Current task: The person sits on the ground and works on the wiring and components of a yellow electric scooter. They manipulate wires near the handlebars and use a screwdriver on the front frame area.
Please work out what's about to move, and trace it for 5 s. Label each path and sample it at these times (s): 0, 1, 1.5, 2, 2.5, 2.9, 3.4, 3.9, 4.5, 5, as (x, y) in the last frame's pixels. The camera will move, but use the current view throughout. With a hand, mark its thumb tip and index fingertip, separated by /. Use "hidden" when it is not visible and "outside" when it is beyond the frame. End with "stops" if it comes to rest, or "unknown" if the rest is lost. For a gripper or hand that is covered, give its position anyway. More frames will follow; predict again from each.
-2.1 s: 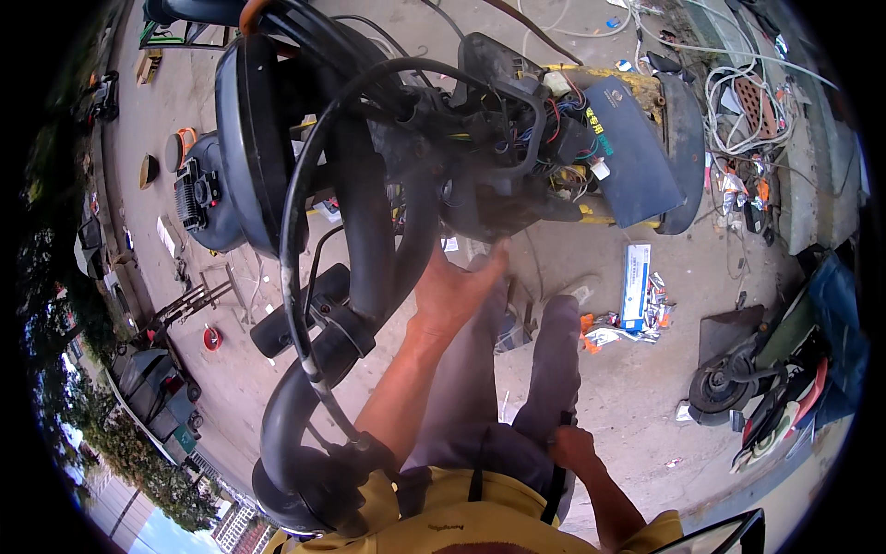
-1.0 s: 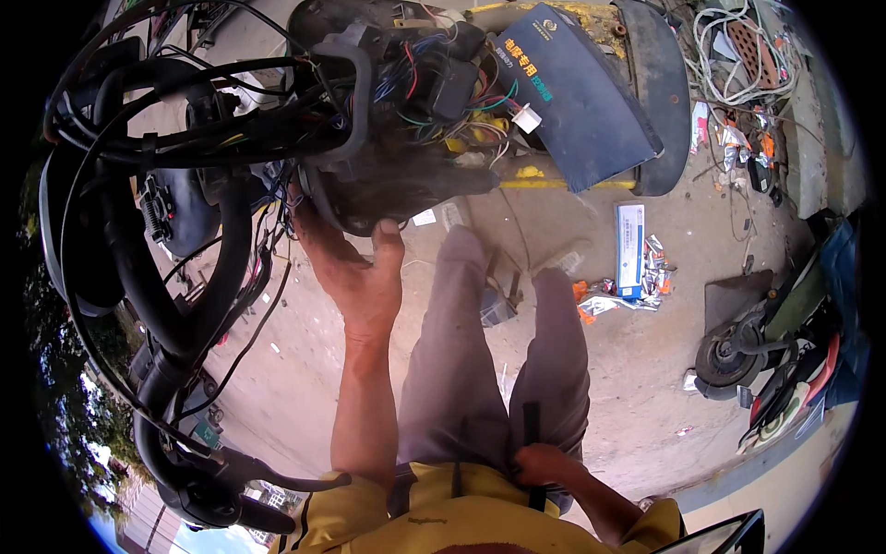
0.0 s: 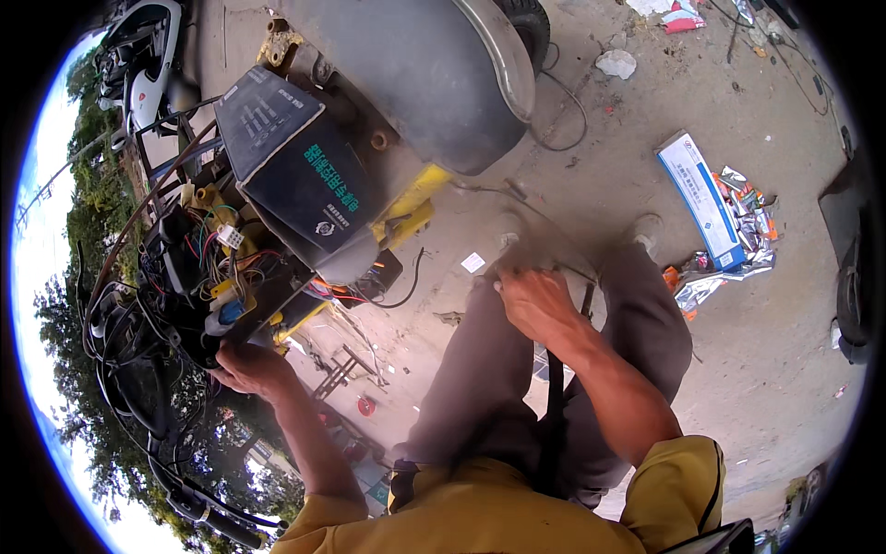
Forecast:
left hand: (225, 336)/(219, 330) (187, 310)/(179, 298) (187, 318)/(181, 307) (194, 315)/(177, 311) (185, 321)/(176, 311) (186, 332)/(182, 313) (182, 329)/(178, 315) (186, 331)/(179, 314) (185, 343)/(179, 323) (196, 326)/(179, 322)
right hand: (505, 286)/(510, 283) (422, 210)/(418, 206) (412, 194)/(404, 188) (410, 195)/(408, 191) (350, 204)/(367, 189) (369, 184)/(375, 179) (348, 197)/(347, 191) (346, 204)/(339, 188) (335, 200)/(336, 191) (364, 200)/(381, 193)

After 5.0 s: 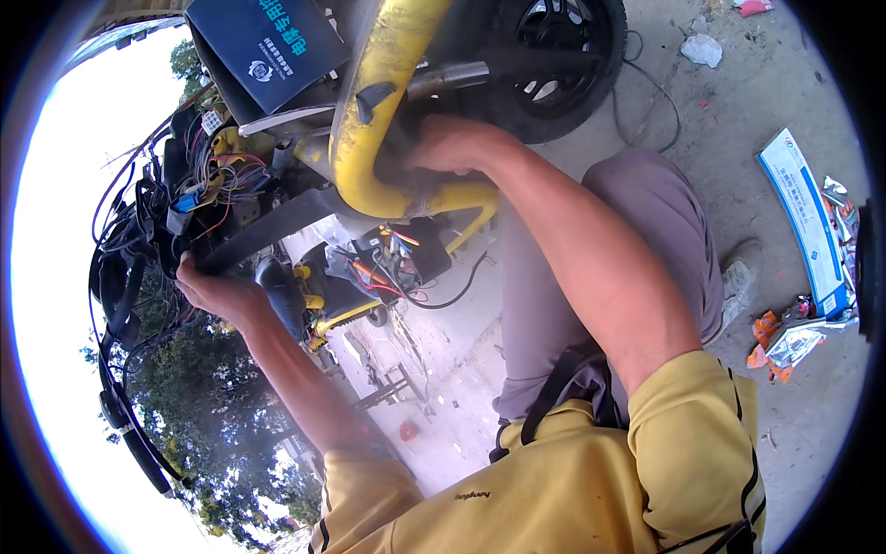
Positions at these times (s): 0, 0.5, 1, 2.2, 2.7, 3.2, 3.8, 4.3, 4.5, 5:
small blue three-way socket wrench: hidden hidden hidden hidden hidden (522, 293) (499, 249) hidden hidden hidden
left hand: (202, 260)/(187, 249) (185, 256)/(193, 240) (182, 256)/(191, 243) (181, 245)/(193, 236) (253, 308)/(236, 286) (542, 305)/(490, 277) (498, 260)/(503, 252) (474, 183)/(474, 178) (474, 181)/(475, 179) (533, 250)/(542, 243)
right hand: (408, 166)/(433, 166) (438, 147)/(441, 153) (471, 167)/(460, 168) (527, 142)/(517, 142) (556, 129)/(563, 133) (484, 265)/(483, 269) (554, 211)/(571, 175) (600, 214)/(605, 186) (598, 220)/(603, 195) (584, 194)/(593, 178)

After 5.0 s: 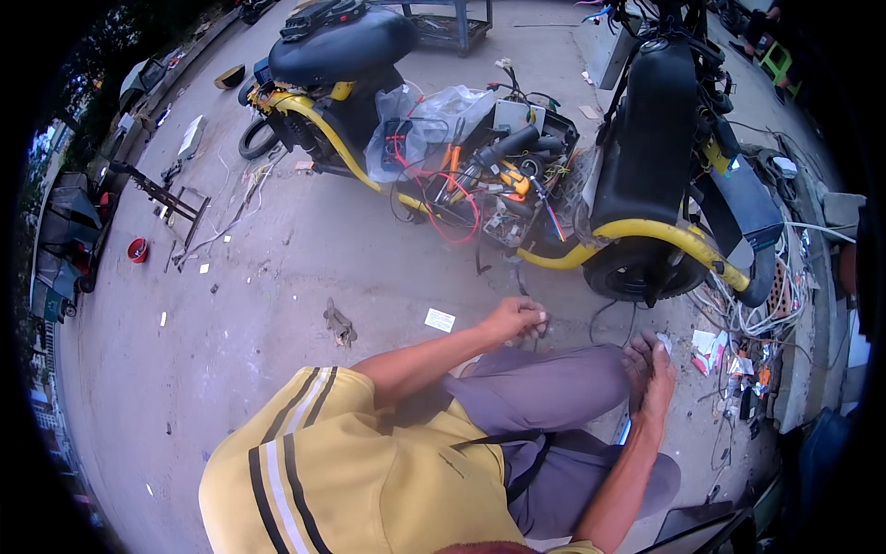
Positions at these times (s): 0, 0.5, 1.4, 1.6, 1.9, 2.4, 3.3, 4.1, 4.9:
black-handled screwdriver: hidden hidden hidden (501, 178) (560, 287) (579, 301) (535, 273) (508, 272) (505, 265)
left hand: (541, 311)/(542, 312) (439, 207)/(442, 201) (505, 208)/(512, 193) (503, 192)/(508, 174) (547, 284)/(563, 287) (606, 280)/(625, 281) (596, 251)/(611, 257) (599, 243)/(611, 250) (595, 248)/(604, 254)
right hand: (661, 341)/(645, 335) (664, 356)/(660, 353) (680, 423)/(672, 422) (670, 418)/(661, 415) (634, 360)/(598, 346) (582, 301)/(567, 302) (542, 276)/(521, 274) (514, 269)/(497, 275) (506, 268)/(495, 268)

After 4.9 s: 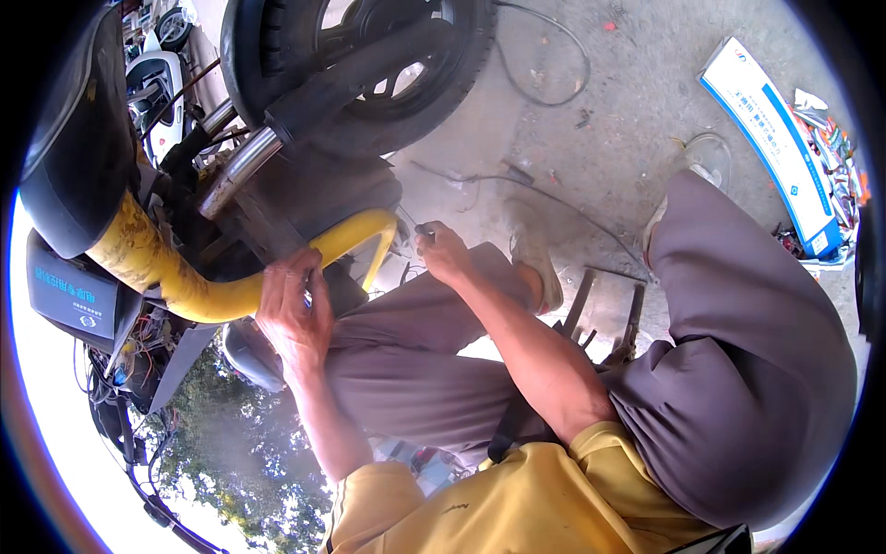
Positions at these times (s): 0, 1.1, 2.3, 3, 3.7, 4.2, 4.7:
black-handled screwdriver: (418, 227) (334, 319) (312, 281) hidden hidden hidden hidden
left hand: (311, 274)/(314, 261) (339, 330)/(340, 316) (327, 288)/(330, 275) (292, 302)/(291, 293) (291, 243)/(273, 224) (285, 251)/(277, 231) (266, 346)/(254, 353)
right hand: (417, 235)/(423, 235) (360, 342)/(353, 313) (450, 297)/(447, 275) (462, 297)/(459, 275) (469, 306)/(466, 284) (489, 305)/(489, 281) (427, 324)/(432, 307)

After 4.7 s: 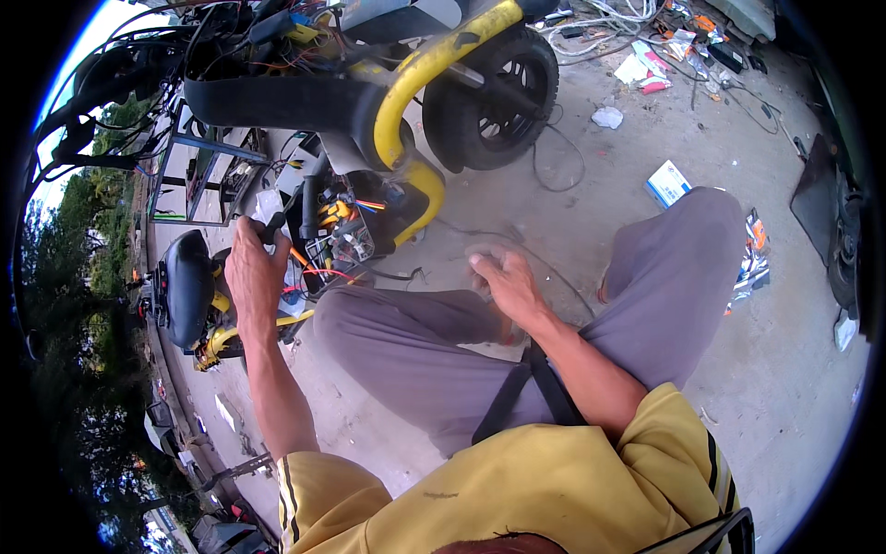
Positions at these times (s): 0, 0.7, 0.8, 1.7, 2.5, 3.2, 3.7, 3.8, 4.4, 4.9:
long black-handled screwdriver: (273, 226) (488, 213) (485, 209) (516, 154) (509, 168) (504, 169) (504, 170) (504, 175) (510, 163) (472, 201)
left hand: (277, 233)/(258, 232) (402, 184)/(387, 157) (388, 166)/(368, 140) (416, 161)/(390, 158) (422, 178)/(403, 175) (404, 173)/(385, 164) (413, 175)/(395, 166) (412, 179)/(391, 171) (416, 154)/(392, 141) (447, 203)/(460, 205)
right hand: (474, 259)/(469, 260) (476, 221)/(479, 214) (475, 224)/(478, 219) (508, 164)/(511, 160) (497, 179)/(500, 162) (495, 186)/(494, 167) (495, 185)/(492, 165) (497, 189)/(497, 171) (503, 174)/(505, 165) (471, 207)/(466, 210)

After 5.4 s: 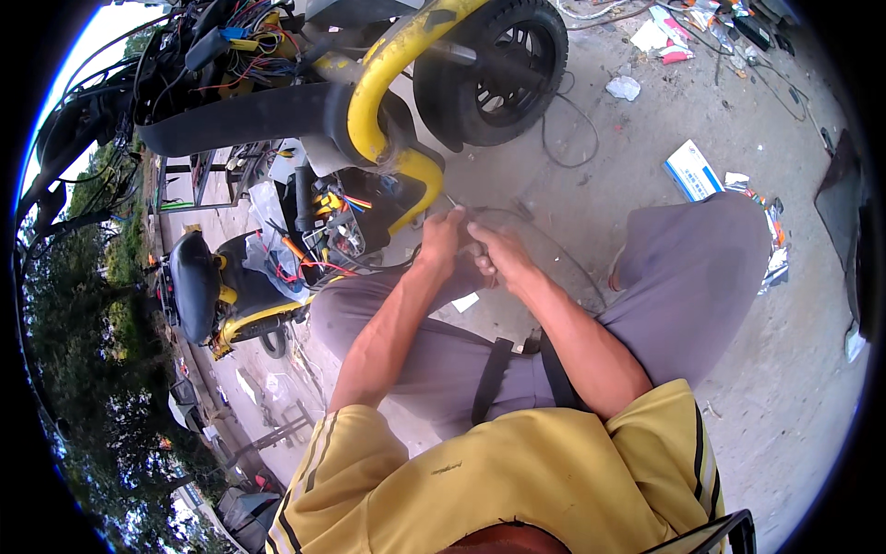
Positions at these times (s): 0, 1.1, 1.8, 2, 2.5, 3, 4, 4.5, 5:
long black-handled screwdriver: (464, 216) (466, 218) (445, 232) (437, 223) (432, 229) stops
left hand: (458, 210)/(468, 216) (455, 200)/(464, 202) (438, 213)/(443, 213) (427, 212)/(433, 211) (427, 213)/(432, 213) (425, 218)/(428, 217) (427, 214)/(433, 216) (426, 213)/(433, 214) (447, 251)/(461, 242)
right hand: (471, 227)/(464, 231) (470, 214)/(466, 225) (456, 227)/(449, 248) (450, 239)/(445, 243) (429, 251)/(431, 254) (440, 238)/(440, 251) (436, 243)/(440, 248) (437, 240)/(445, 246) (430, 237)/(442, 244)

